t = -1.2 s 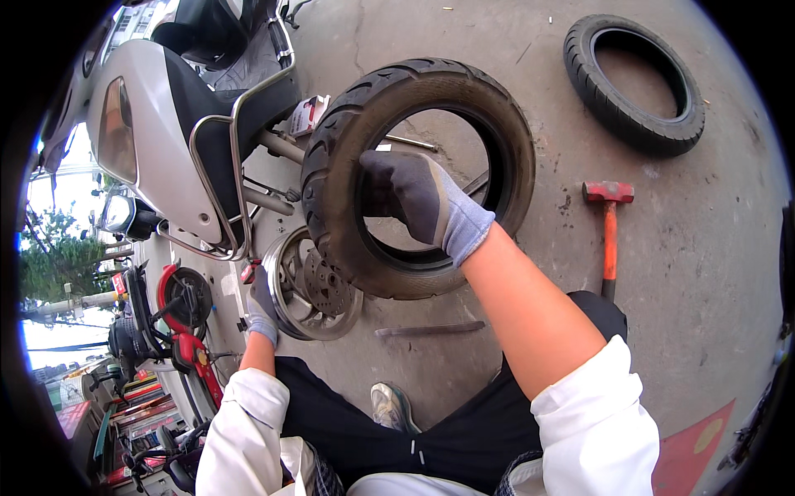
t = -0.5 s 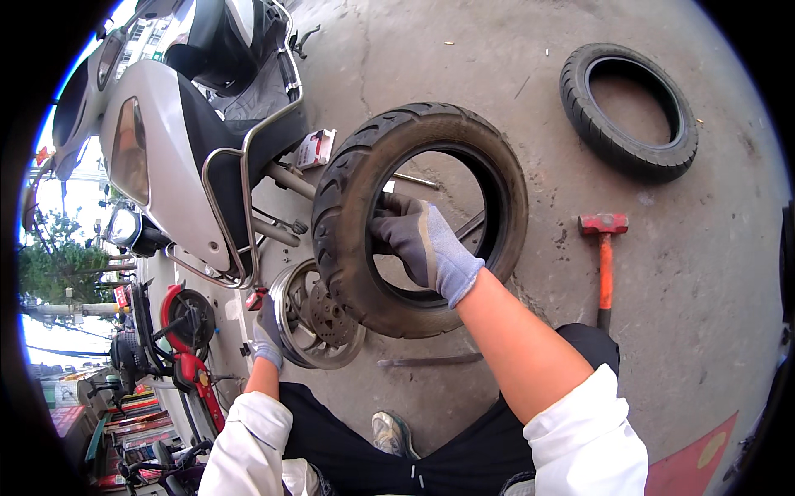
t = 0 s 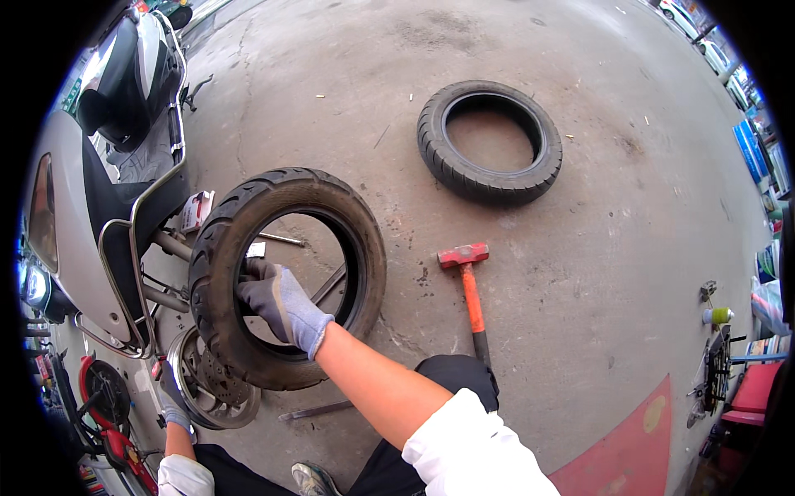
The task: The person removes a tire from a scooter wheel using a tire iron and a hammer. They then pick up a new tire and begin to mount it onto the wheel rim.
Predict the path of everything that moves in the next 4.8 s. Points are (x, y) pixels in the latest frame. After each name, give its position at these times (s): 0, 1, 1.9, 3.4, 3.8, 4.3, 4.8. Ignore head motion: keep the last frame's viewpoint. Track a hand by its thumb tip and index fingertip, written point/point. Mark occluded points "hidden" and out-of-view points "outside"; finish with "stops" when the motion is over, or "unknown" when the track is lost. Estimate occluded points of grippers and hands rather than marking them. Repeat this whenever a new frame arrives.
black scooter tire with deep curved tread: (288, 278) (291, 276) (285, 278) (358, 273) (400, 269) (438, 251) (439, 256)
silver wheel rim with brake disc: (211, 379) (217, 376) (218, 374) (222, 369) (222, 366) (217, 369) (224, 366)
left hand: (170, 363)/(179, 361) (165, 363)/(171, 360) (169, 363)/(177, 358) (182, 351)/(192, 346) (185, 348)/(201, 349) (185, 350)/(198, 344) (197, 356)/(198, 342)
right hand: (234, 287)/(230, 273) (236, 271)/(229, 272) (237, 264)/(228, 276) (411, 189)/(378, 186) (410, 199)/(457, 158) (493, 152)/(491, 155) (500, 160)/(499, 168)

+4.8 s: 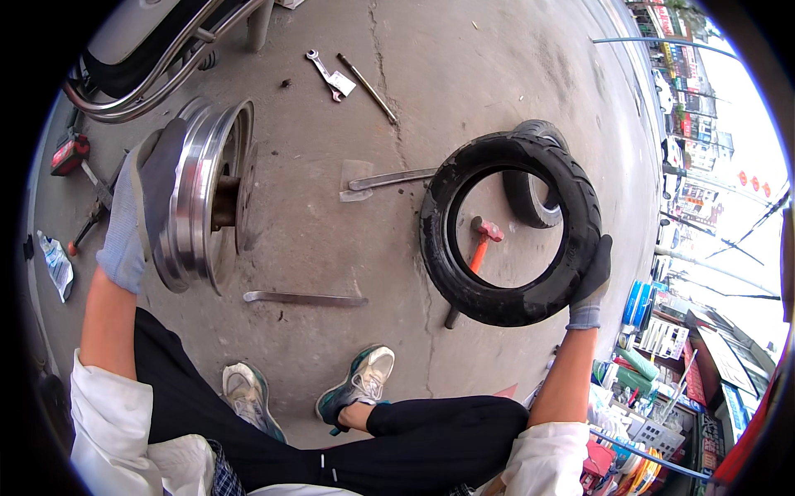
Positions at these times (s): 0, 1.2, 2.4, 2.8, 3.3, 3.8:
black scooter tire with deep curved tread: (511, 228) (516, 224) (527, 226) (520, 225) stops
left hand: (170, 160)/(174, 137) (470, 195)/(466, 180) (459, 231)/(457, 227) (553, 264)/(554, 264) (428, 235)/(433, 231) (451, 263)/(442, 225)
right hand: (608, 238)/(588, 226) (600, 228)/(582, 221) (602, 230)/(588, 218) (590, 238)/(595, 217) (596, 244)/(590, 226) (584, 245)/(597, 220)

